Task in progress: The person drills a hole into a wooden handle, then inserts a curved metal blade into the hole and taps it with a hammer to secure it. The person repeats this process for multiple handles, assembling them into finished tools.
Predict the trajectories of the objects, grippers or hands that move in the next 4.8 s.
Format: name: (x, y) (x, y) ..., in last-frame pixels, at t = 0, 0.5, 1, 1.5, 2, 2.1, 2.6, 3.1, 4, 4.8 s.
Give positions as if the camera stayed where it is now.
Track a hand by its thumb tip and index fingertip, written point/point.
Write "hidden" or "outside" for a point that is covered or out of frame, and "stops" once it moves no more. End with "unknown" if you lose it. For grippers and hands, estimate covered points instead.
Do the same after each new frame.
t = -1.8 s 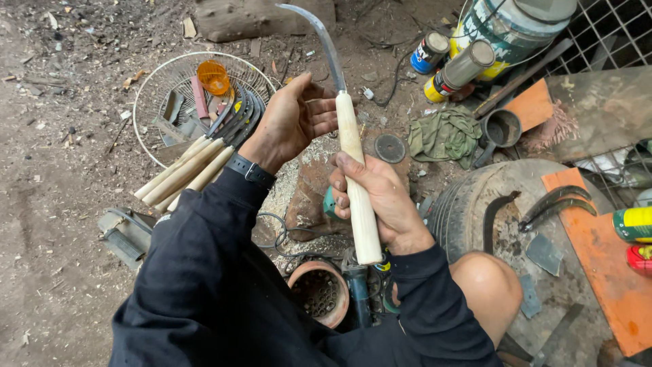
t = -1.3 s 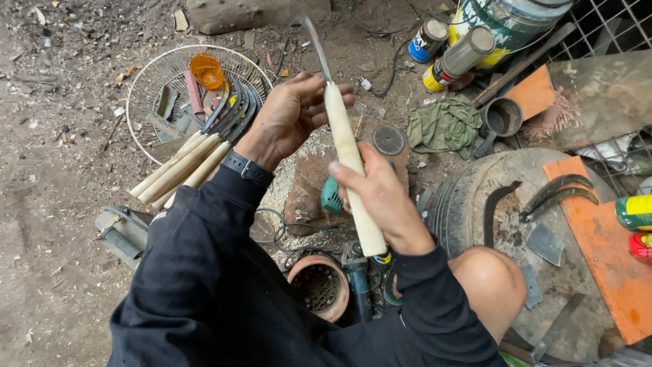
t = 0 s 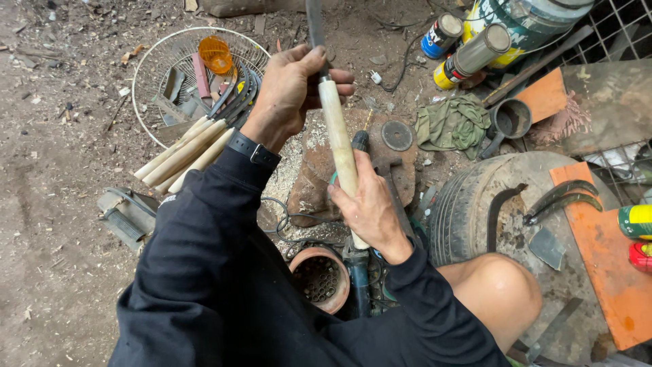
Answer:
sickle with pale wooden handle: (333, 112) (333, 111) (317, 128) (327, 122) (335, 129) (341, 129) (328, 128) (344, 92) (339, 104) (323, 103)
left hand: (319, 43)/(329, 52) (275, 25)/(316, 45) (292, 45)/(302, 60) (284, 36)/(317, 62) (316, 17)/(333, 37) (327, 15)/(346, 38) (327, 0)/(347, 32) (348, 24)/(357, 57) (353, 15)/(371, 73) (313, 8)/(317, 26)
right hand: (328, 183)/(340, 150) (336, 186)/(332, 155) (328, 201)/(321, 160) (327, 193)/(323, 162) (319, 154)/(334, 141) (326, 139)/(338, 128) (306, 124)/(312, 146) (330, 101)/(332, 121) (320, 116)/(326, 125) (301, 164)/(307, 157)

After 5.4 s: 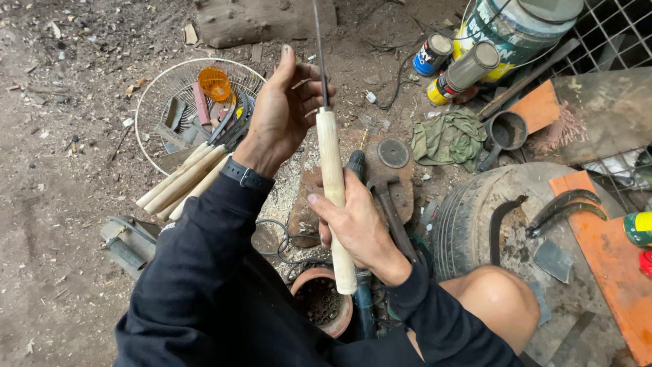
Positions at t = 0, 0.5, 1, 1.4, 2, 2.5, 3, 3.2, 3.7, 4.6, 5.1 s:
sickle with pale wooden handle: (328, 135) (320, 137) (323, 134) (307, 134) (295, 147) (295, 153) (295, 159) (296, 159) (305, 152) (278, 140) (280, 143)
left hand: (286, 48)/(313, 76) (288, 64)/(311, 79) (274, 51)/(308, 73) (242, 55)/(306, 67) (254, 49)/(282, 67) (217, 22)/(240, 44) (210, 25)/(228, 59) (209, 28)/(228, 63) (243, 46)/(273, 57) (212, 47)/(278, 56) (228, 59)/(277, 71)
right hand: (311, 196)/(318, 182) (304, 196)/(312, 187) (315, 196)/(331, 174) (316, 215)/(320, 170) (306, 223)/(303, 196) (320, 227)/(314, 201) (320, 227)/(332, 190) (320, 226)/(333, 189) (325, 217)/(335, 186) (328, 238)/(310, 181) (334, 218)/(308, 174)

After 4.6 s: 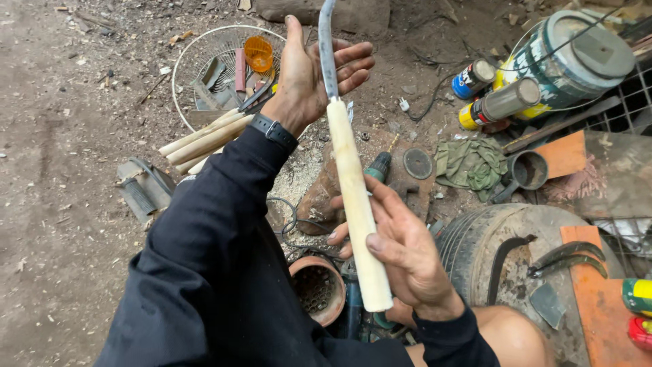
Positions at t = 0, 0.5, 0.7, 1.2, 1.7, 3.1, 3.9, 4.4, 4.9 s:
sickle with pale wooden handle: (340, 127) (344, 131) (336, 137) (339, 138) (358, 150) (359, 134) (348, 128) (372, 183) (372, 183)
left hand: (283, 18)/(344, 42) (292, 34)/(338, 57) (309, 33)/(333, 59) (308, 21)/(338, 53) (361, 35)/(382, 69) (321, 41)/(359, 66) (299, 13)/(334, 35) (392, 61)/(409, 99) (407, 73)/(416, 112)
right hand: (372, 237)/(356, 175) (387, 219)/(358, 168) (357, 214)/(345, 183) (346, 212)/(345, 188) (327, 218)/(343, 203) (351, 203)/(346, 197) (344, 228)/(352, 182) (341, 198)/(350, 192) (341, 200)/(351, 196)

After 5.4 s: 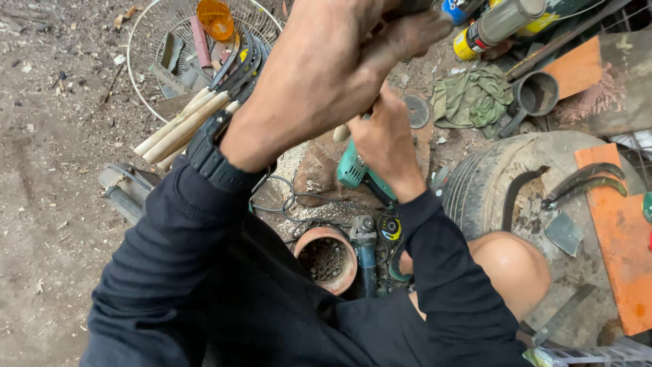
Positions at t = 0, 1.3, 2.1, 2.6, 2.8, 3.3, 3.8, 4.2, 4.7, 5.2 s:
sickle with pale wooden handle: (359, 114) (337, 103) (327, 98) (329, 102) (328, 103) (345, 92) (382, 70) (380, 69) (346, 57) (356, 59)
left hand: (412, 41)/(405, 32) outside outside/(333, 27) outside/(336, 25) outside/(335, 25) outside/(355, 7) (371, 72)/(377, 43) (373, 72)/(374, 46) (331, 23)/(340, 21) (330, 27)/(341, 34)
right hand: (348, 108)/(351, 102) (328, 145)/(320, 139) (314, 136)/(313, 139) (321, 138)/(319, 151) (320, 138)/(318, 151) (328, 128)/(327, 137) (343, 121)/(358, 106) (342, 124)/(354, 105) (363, 121)/(340, 104) (389, 114)/(342, 95)

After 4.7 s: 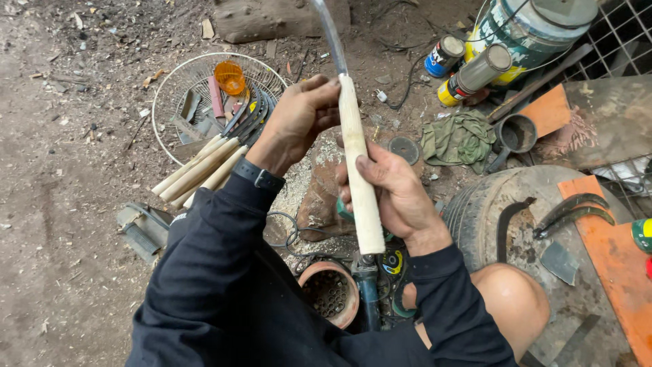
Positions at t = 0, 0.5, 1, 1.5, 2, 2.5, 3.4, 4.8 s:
sickle with pale wooden handle: (349, 107) (356, 108) (348, 105) (338, 90) (249, 98) (231, 136) (259, 124) (259, 124)
left hand: (337, 82)/(344, 81) (337, 86)/(345, 90) (351, 112)/(353, 92) (343, 100)/(345, 74) (250, 105)/(249, 100) (251, 153)/(240, 142) (305, 183)/(308, 179) (317, 264)/(327, 261)
right hand: (364, 157)/(344, 145) (384, 150)/(346, 137) (332, 189)/(342, 157) (343, 201)/(345, 175) (353, 243)/(350, 213) (366, 232)/(361, 202) (456, 235)/(465, 225) (404, 261)/(408, 248)

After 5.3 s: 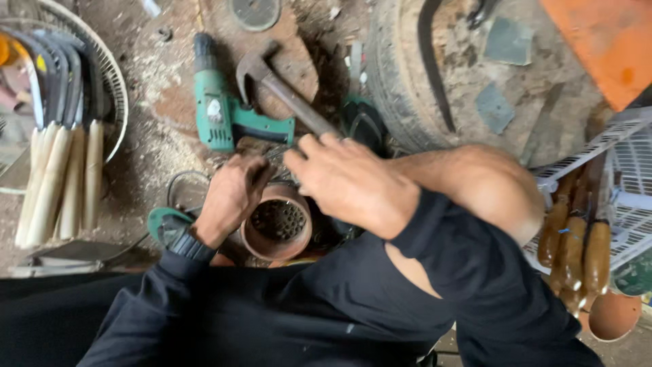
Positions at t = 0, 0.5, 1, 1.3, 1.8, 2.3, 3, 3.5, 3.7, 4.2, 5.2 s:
small bunch of pale wooden handles: hidden hidden (450, 237) (450, 237) (425, 200) (573, 145) (560, 128) (553, 118) (553, 120) (553, 123) (28, 256)
large bunch of pale wooden handles: hidden hidden hidden (523, 160) (523, 160) (523, 160) (470, 192) (460, 196) (459, 206) (450, 230) outside
left hand: (267, 173)/(261, 170) (260, 175)/(269, 162) (449, 137)/(454, 134) (410, 148)/(431, 121) (442, 105)/(440, 98) (495, 171)/(463, 145) (483, 127)/(468, 110) (481, 124)/(467, 106) (484, 125)/(470, 109) (497, 125)/(482, 108) (54, 208)/(25, 195)
right hand: (303, 191)/(295, 166) (313, 168)/(316, 158) (447, 221)/(447, 215) (427, 206)/(443, 198) (382, 237)/(408, 212) (422, 199)/(438, 175) (442, 228)/(473, 202) (431, 228)/(468, 207) (430, 233)/(458, 210) (421, 237)/(447, 218) (178, 256)/(166, 215)

